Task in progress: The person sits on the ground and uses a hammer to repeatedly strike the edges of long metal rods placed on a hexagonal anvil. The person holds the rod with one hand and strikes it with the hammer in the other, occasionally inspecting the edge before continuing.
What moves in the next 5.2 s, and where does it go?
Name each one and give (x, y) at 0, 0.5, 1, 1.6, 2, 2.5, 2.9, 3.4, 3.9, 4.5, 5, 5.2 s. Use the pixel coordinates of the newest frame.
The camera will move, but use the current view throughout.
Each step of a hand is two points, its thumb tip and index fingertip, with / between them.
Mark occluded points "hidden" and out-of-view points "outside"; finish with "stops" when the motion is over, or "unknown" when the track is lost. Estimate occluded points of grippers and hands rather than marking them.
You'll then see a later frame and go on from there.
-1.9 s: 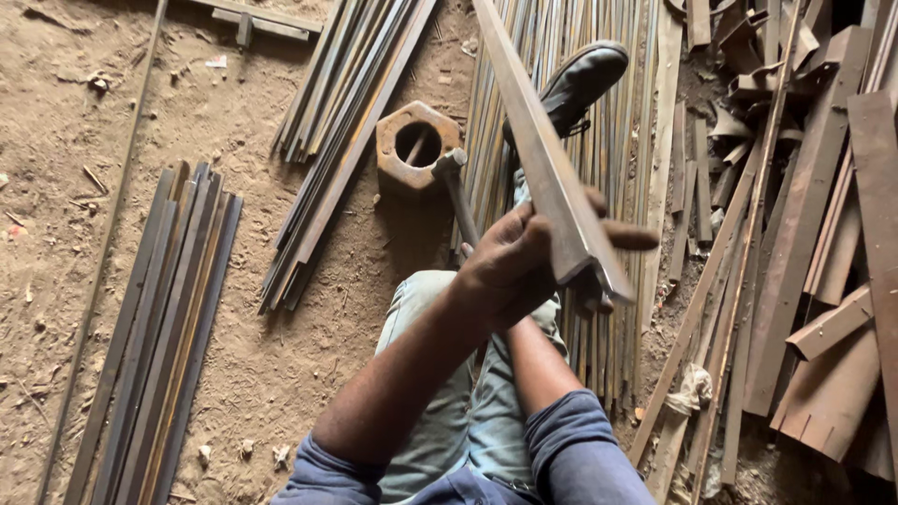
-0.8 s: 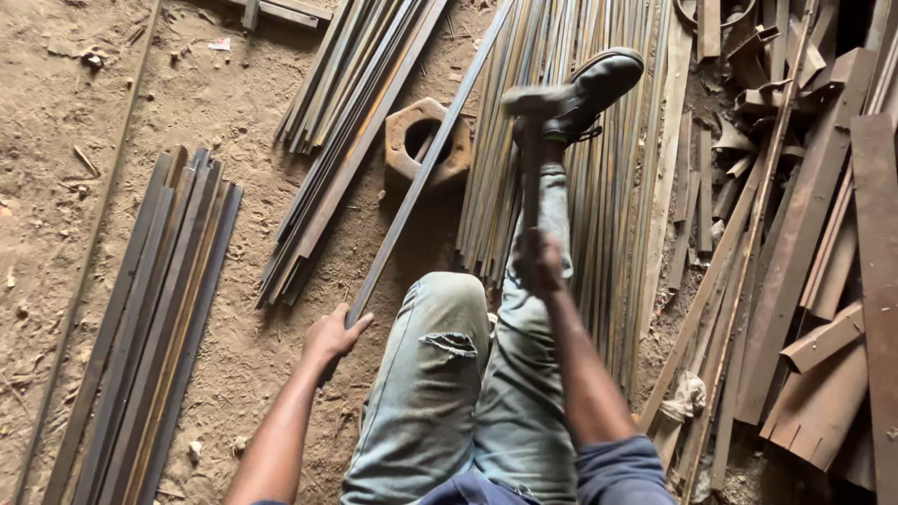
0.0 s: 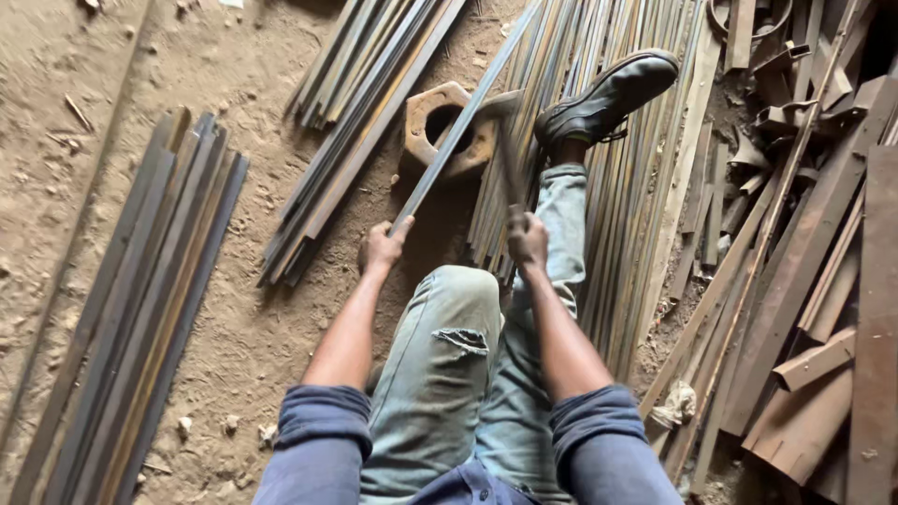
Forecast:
hammer with wooden handle: (511, 168) (814, 53) (529, 197) (476, 218) (478, 215) (471, 197) (475, 206) (475, 205) (540, 154) (688, 38) (486, 189) (483, 189)
long steel angle rod: (446, 151) (426, 172) (439, 166) (465, 115) (481, 121) (631, 113) (677, 81) (679, 80) (543, 117) (420, 160) (414, 178) (401, 190)
left hand: (411, 224)/(399, 244) (352, 316)/(342, 337) (369, 306)/(358, 325) (409, 259)/(390, 235) (439, 248)/(450, 253) (612, 245)/(659, 182) (663, 187)/(711, 133) (649, 166)/(721, 208) (490, 182)/(540, 205) (354, 353)/(338, 331) (320, 388)/(311, 368) (305, 412)/(294, 397)
right hand: (523, 212)/(516, 221) (689, 67)/(669, 56) (510, 245)/(504, 256) (486, 257)/(490, 267) (488, 256)/(487, 265) (483, 264)/(481, 258) (484, 265)/(484, 255) (483, 265)/(486, 250) (497, 254)/(489, 255) (578, 122)/(576, 116) (491, 228)/(500, 227) (490, 237)/(502, 239)

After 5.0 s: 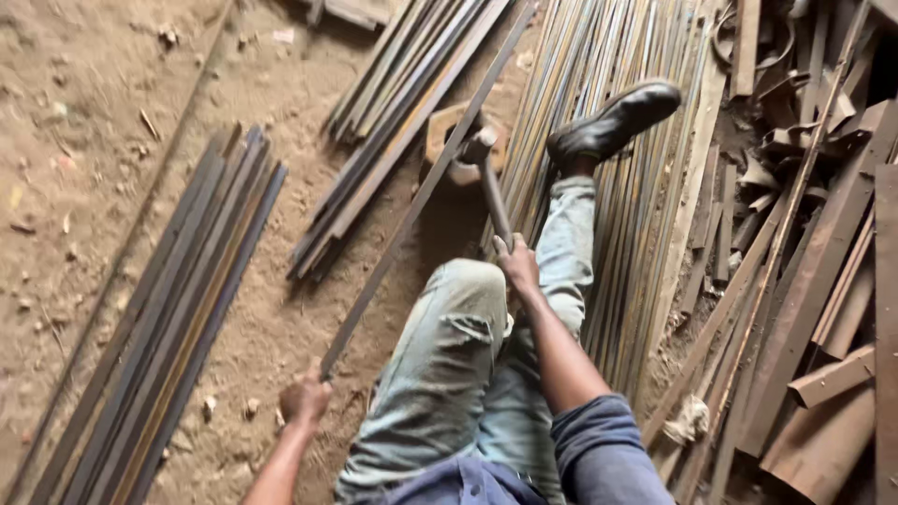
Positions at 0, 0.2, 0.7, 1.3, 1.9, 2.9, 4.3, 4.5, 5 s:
hammer with wooden handle: (494, 196) (492, 197) (495, 202) (506, 197) (515, 193) (498, 204) (489, 194) (491, 201) (491, 203)
long steel angle rod: (428, 187) (414, 198) (397, 223) (368, 273) (166, 345) (174, 280) stops
left hand: (325, 381)/(318, 361) (309, 403)/(300, 387) (407, 256)/(385, 225) (371, 294)/(361, 285) (199, 369)/(160, 352) (347, 212)/(340, 204) (327, 246)/(314, 242) (327, 258)/(315, 242) (328, 262)/(313, 243)
right hand: (497, 233)/(506, 234) (496, 243)/(508, 246) (500, 248)/(510, 249) (511, 245)/(517, 252) (525, 236)/(538, 240) (504, 254)/(515, 257) (494, 241)/(503, 247) (495, 245)/(505, 249) (495, 251)/(505, 256)

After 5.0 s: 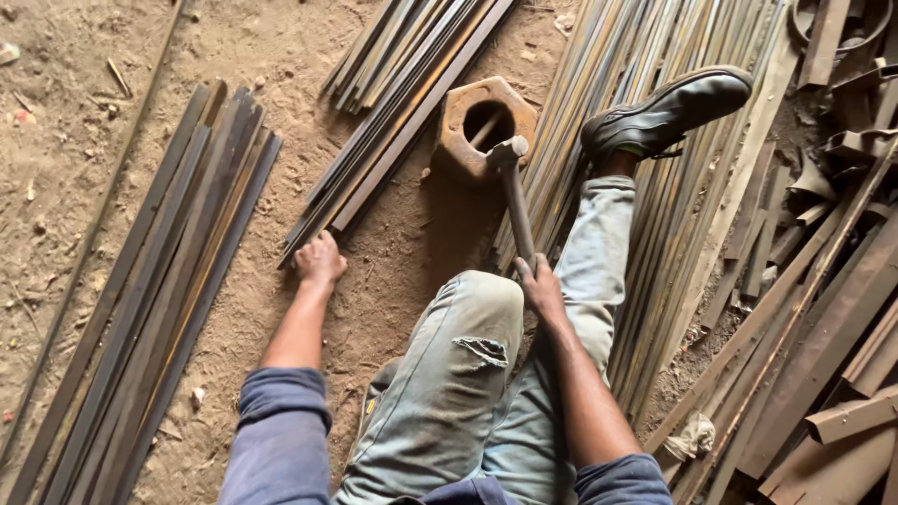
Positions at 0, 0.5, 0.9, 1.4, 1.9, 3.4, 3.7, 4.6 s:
hammer with wooden handle: (518, 208) (513, 212) (507, 214) (508, 185) (507, 192) outside outside (757, 43)
long steel angle rod: (435, 98) (437, 105) (490, 129) (637, 104) (672, 75) (496, 140) (479, 142) (473, 179)
left hand: (337, 255)/(321, 234) (336, 243)/(320, 259) (333, 224)/(344, 245) (633, 224)/(697, 192) (697, 190)/(768, 160) (398, 240)/(383, 223) (419, 219)/(402, 229) (356, 277)/(339, 266)
right hand: (519, 261)/(528, 264) (517, 263)/(525, 268) (510, 263)/(524, 259) (514, 262)/(520, 256) (511, 263)/(507, 281) outside (696, 161)/(706, 154) (598, 132)/(605, 135)

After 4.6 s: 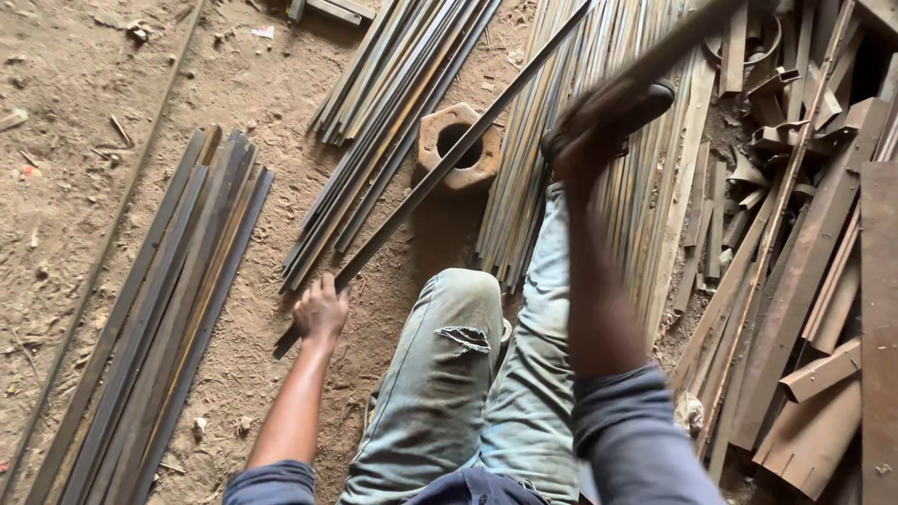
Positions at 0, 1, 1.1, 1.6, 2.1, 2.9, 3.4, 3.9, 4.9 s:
hammer with wooden handle: (673, 49) (489, 190) (488, 188) (496, 177) (802, 156) (499, 147) (491, 187) (485, 217) (473, 190)
long steel angle rod: (438, 171) (548, 147) (573, 136) (563, 125) (443, 155) (451, 158) (424, 192) (443, 147) (531, 140)
left hand: (347, 290)/(330, 281) (537, 201)/(577, 196) (563, 176)/(610, 163) (534, 159)/(593, 155) (382, 287)/(365, 275) (393, 258)/(383, 270) (360, 291)/(346, 284) (386, 273)/(375, 270) (495, 233)/(524, 231)
right hand: (553, 137)/(561, 140) (490, 258)/(504, 247) (491, 258)/(501, 248) (502, 257)/(498, 261) (659, 217)/(645, 220) (500, 201)/(511, 209) (577, 121)/(583, 122) (488, 269)/(494, 262) (478, 273)/(488, 264)

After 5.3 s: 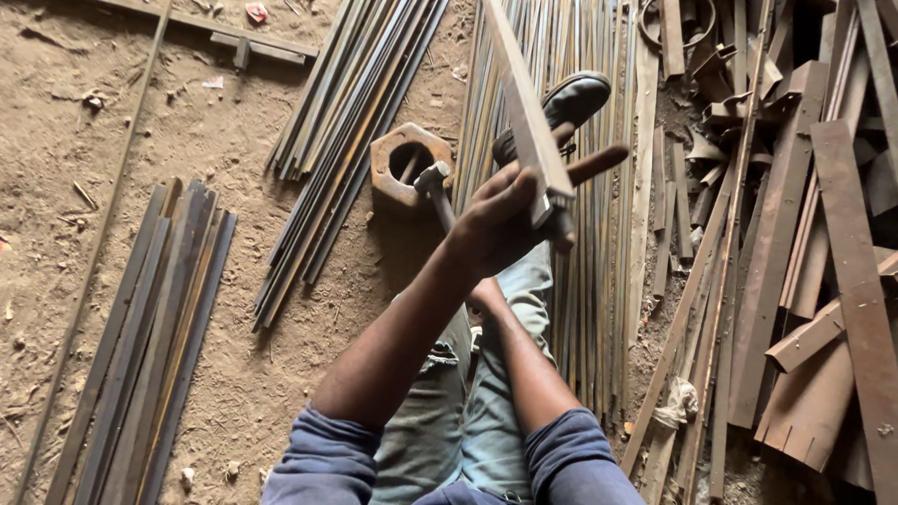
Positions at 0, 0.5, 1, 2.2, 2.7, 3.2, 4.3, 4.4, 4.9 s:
hammer with wooden handle: (443, 210) (448, 218) (449, 222) (452, 223) (458, 211) hidden (450, 243) (448, 236) (440, 234)
long steel angle rod: (522, 95) (514, 77) (512, 78) (395, 168) (401, 150) (413, 165) (426, 133) (424, 120) (422, 125)
left hand: (519, 175)/(567, 126) (514, 133)/(576, 185) (515, 148)/(564, 122) (347, 293)/(328, 281) (378, 248)/(381, 262) (405, 200)/(398, 230) (375, 295)/(351, 283) (364, 300)/(345, 269) (400, 250)/(413, 255)
right hand: (454, 278)/(459, 280) (464, 269)/(465, 252) (458, 275)/(461, 260) (454, 278)/(465, 277) (461, 273)/(469, 269) (547, 160)/(552, 148) (467, 298)/(471, 285) (462, 291)/(467, 279) (448, 287)/(456, 274)

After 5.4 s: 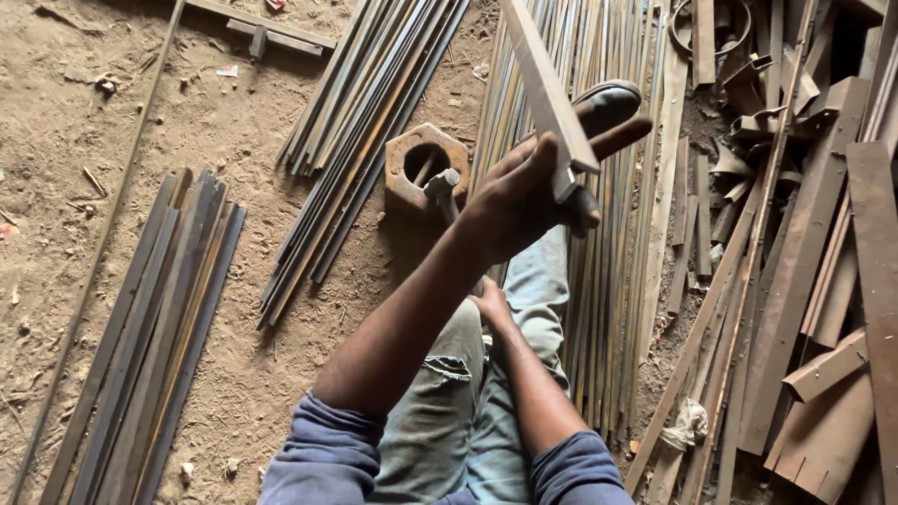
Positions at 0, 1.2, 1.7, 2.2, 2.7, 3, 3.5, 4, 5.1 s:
hammer with wooden handle: (450, 213) (495, 217) (761, 84) (491, 210) (449, 204) (452, 215) (464, 229) (463, 227) (640, 82)
long steel angle rod: (537, 73) (462, 132) (428, 160) (422, 176) (494, 131) (525, 98) (433, 171) (413, 183) (414, 180)
left hand: (537, 141)/(595, 108) (450, 189)/(475, 206) (380, 313)/(360, 293) (381, 305)/(373, 294) (479, 173)/(534, 170) (509, 126)/(575, 117) (426, 247)/(420, 262) (388, 270)/(386, 284) (354, 308)/(351, 333)
right hand: (464, 294)/(473, 278) (482, 280)/(488, 278) (581, 124)/(602, 106) (481, 270)/(483, 261) (465, 278)/(480, 265) (472, 280)/(478, 277) (466, 287)/(473, 279) (470, 290)/(475, 281) (547, 177)/(558, 172)

